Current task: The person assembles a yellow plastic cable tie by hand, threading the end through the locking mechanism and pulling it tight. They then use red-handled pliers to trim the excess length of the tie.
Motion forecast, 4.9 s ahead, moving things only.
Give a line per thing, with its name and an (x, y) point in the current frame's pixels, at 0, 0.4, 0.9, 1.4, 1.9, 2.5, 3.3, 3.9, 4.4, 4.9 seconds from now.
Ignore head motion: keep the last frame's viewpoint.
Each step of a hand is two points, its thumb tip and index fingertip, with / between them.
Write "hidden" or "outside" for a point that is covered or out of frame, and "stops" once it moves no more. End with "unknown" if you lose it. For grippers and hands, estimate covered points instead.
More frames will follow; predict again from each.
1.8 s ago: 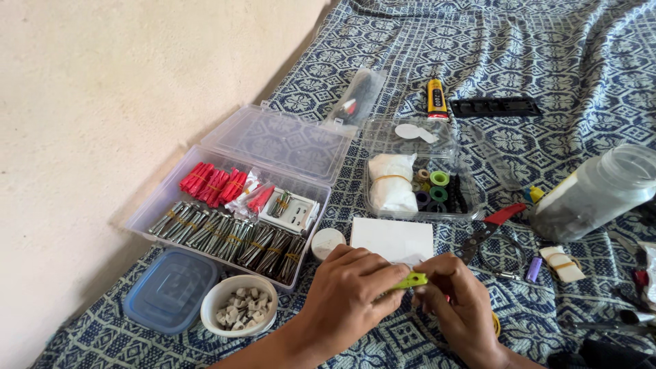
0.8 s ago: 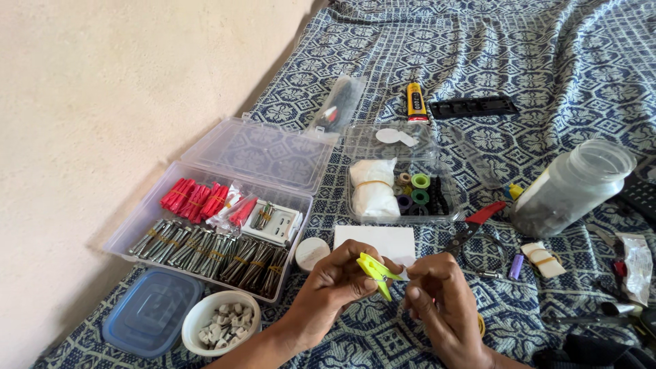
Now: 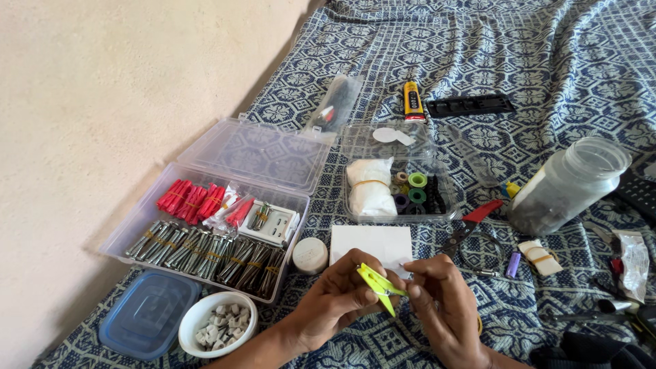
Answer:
yellow plastic clothespin half: (381, 280) (385, 288) (384, 287) (384, 267) (369, 264) (370, 266) (374, 268) (375, 269) (383, 279) (385, 276)
yellow plastic clothespin half: (377, 289) (379, 298) (379, 297) (382, 276) (369, 273) (369, 276) (373, 278) (374, 279) (382, 285) (384, 282)
left hand: (374, 293)/(379, 275) (375, 297)/(382, 279) (377, 297)/(383, 281) (381, 290)/(378, 269) (365, 282)/(359, 268) (369, 283)/(359, 270) (374, 285)/(363, 273) (374, 289)/(364, 273) (378, 294)/(370, 279) (379, 292)/(374, 271)
right hand: (414, 286)/(411, 268) (416, 289)/(411, 272) (414, 287)/(409, 271) (410, 279)/(408, 261) (411, 276)/(411, 262) (409, 279)/(409, 267) (396, 284)/(400, 278) (400, 282)/(401, 272) (397, 286)/(390, 270) (399, 278)/(397, 272)

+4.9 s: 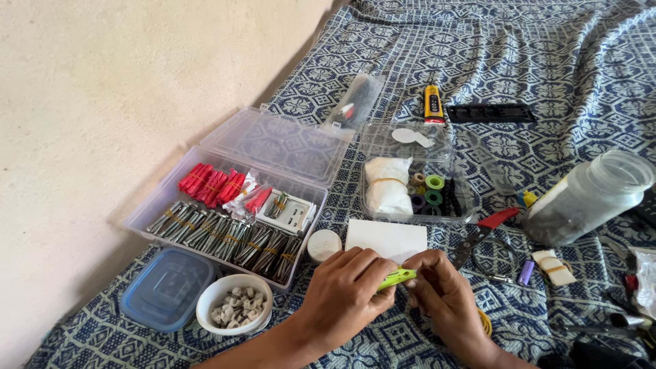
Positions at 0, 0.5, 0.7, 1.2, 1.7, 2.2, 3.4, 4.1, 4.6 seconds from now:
yellow plastic clothespin half: (398, 274) (399, 264) (398, 264) (397, 260) (399, 259) (398, 262) (395, 268) (400, 266) (408, 269)
right hand: (410, 278)/(408, 271) (415, 272)/(414, 262) (413, 271)/(412, 262) (416, 269)/(414, 254) (415, 267)/(411, 251) (416, 267)/(412, 256) (410, 276)/(403, 265) (414, 272)/(410, 265) (426, 269)/(419, 263)

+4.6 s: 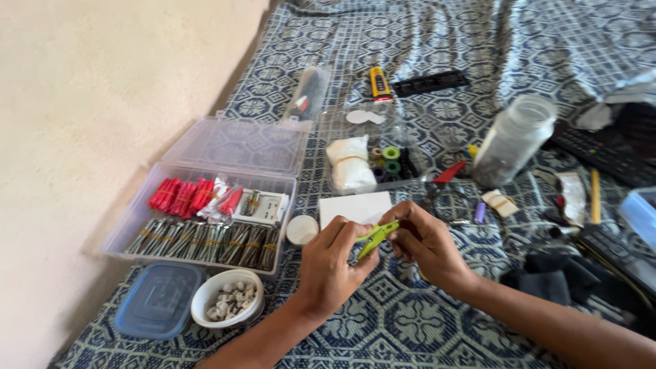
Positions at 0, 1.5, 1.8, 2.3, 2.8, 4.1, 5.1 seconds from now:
yellow plastic clothespin half: (376, 232) (519, 250) (529, 248) (519, 242) (518, 244) (503, 238) (517, 250)
yellow plastic clothespin half: (375, 242) (526, 260) (527, 259) (525, 252) (530, 249) (562, 248) (556, 268)
left hand: (375, 250)/(365, 232) (500, 236)/(493, 242) (514, 242)/(504, 245) (508, 253)/(498, 259) (510, 255)/(504, 250) (504, 256)/(505, 219) (513, 267)/(532, 236)
right hand: (392, 230)/(386, 225) (543, 251)/(526, 243) (544, 255)/(530, 244) (545, 251)/(524, 231) (517, 267)/(525, 242) (571, 256)/(560, 235) (517, 267)/(510, 259)

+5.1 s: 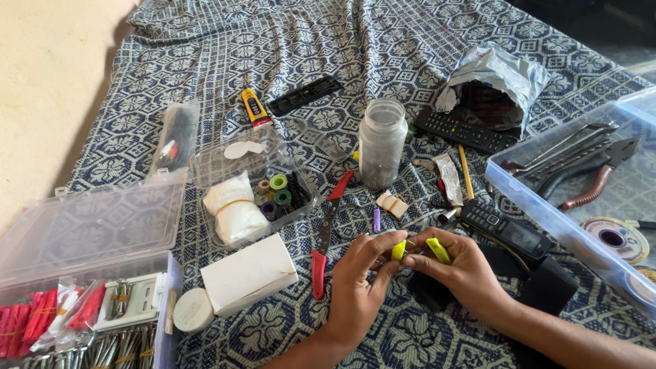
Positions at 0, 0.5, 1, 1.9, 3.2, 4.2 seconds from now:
yellow plastic clothespin half: (398, 250) (394, 245) (389, 241) (396, 246) (397, 249) (373, 261)
left hand: (401, 265)/(404, 234) (394, 258)/(396, 225) (394, 256)/(388, 220) (403, 263)/(395, 227) (402, 266)/(394, 231) (405, 267)/(403, 248)
right hand: (409, 260)/(404, 253) (407, 258)/(407, 248) (408, 256)/(405, 248) (412, 256)/(414, 251) (407, 264)/(401, 243) (417, 249)/(408, 239)

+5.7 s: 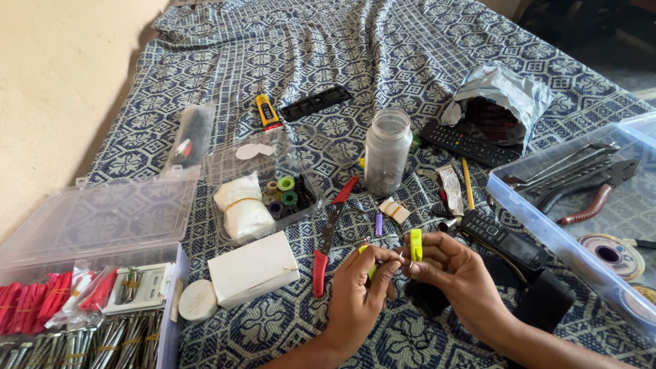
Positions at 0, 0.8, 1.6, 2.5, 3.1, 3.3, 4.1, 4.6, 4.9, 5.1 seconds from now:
yellow plastic clothespin half: (368, 259) (366, 264) (353, 259) (359, 255) (395, 259) (389, 254) (395, 254) (403, 254) (402, 260) (396, 262)
yellow plastic clothespin half: (415, 245) (413, 256) (408, 259) (422, 242) (413, 246) (413, 248) (407, 261) (409, 261) (403, 270) (400, 269)
small metal clothespin spring: (403, 260) (397, 260) (391, 255) (395, 249) hidden hidden hidden hidden hidden hidden
left hand: (396, 264)/(396, 264) (394, 265)/(392, 269) (382, 257)/(383, 262) (373, 253)/(362, 238) (397, 271)/(398, 248) (391, 267)/(391, 238) (387, 264)/(388, 251) (387, 266)/(393, 254) (392, 282)/(397, 256) (399, 278)/(394, 254)
right hand: (414, 264)/(408, 241) (400, 274)/(390, 256) (400, 270)/(391, 244) (410, 249)/(403, 246) (401, 260)/(394, 255) (399, 265)/(394, 258) (396, 274)/(388, 272) (402, 273)/(393, 279) (401, 275)/(390, 272) (405, 271)/(389, 261)

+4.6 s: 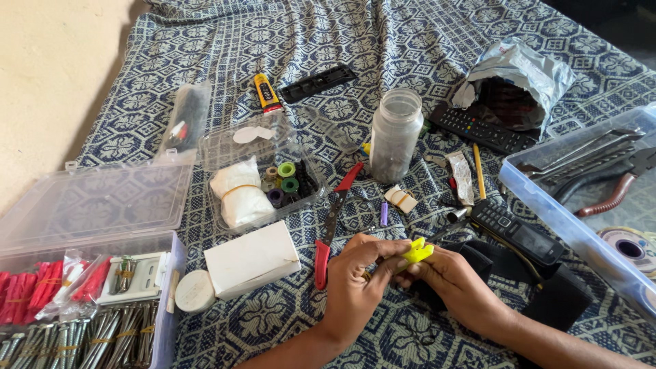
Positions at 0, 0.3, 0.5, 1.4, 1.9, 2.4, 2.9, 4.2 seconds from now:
yellow plastic clothespin half: (415, 247) (414, 254) (408, 255) (401, 257) (410, 249) (402, 241) (404, 244) (399, 262)
yellow plastic clothespin half: (421, 254) (415, 264) (412, 263) (402, 268) (409, 258) (407, 252) (409, 253) (399, 268)
small metal clothespin spring: hidden hidden hidden (425, 247) (436, 239) (442, 226) (436, 223) (429, 245)
left hand: (398, 260)/(406, 248) (405, 278)/(412, 251) (412, 274)/(408, 248) (407, 274)/(398, 256) (408, 268)/(400, 243) (402, 259)/(391, 242) (403, 261)/(394, 243) (408, 265)/(405, 250)
right hand: (413, 266)/(402, 271) (412, 268)/(400, 264) (416, 264)/(398, 252) (417, 260)/(411, 248) (429, 251)/(422, 240) (435, 243)/(427, 223) (432, 248)/(424, 221) (426, 258)/(421, 250)

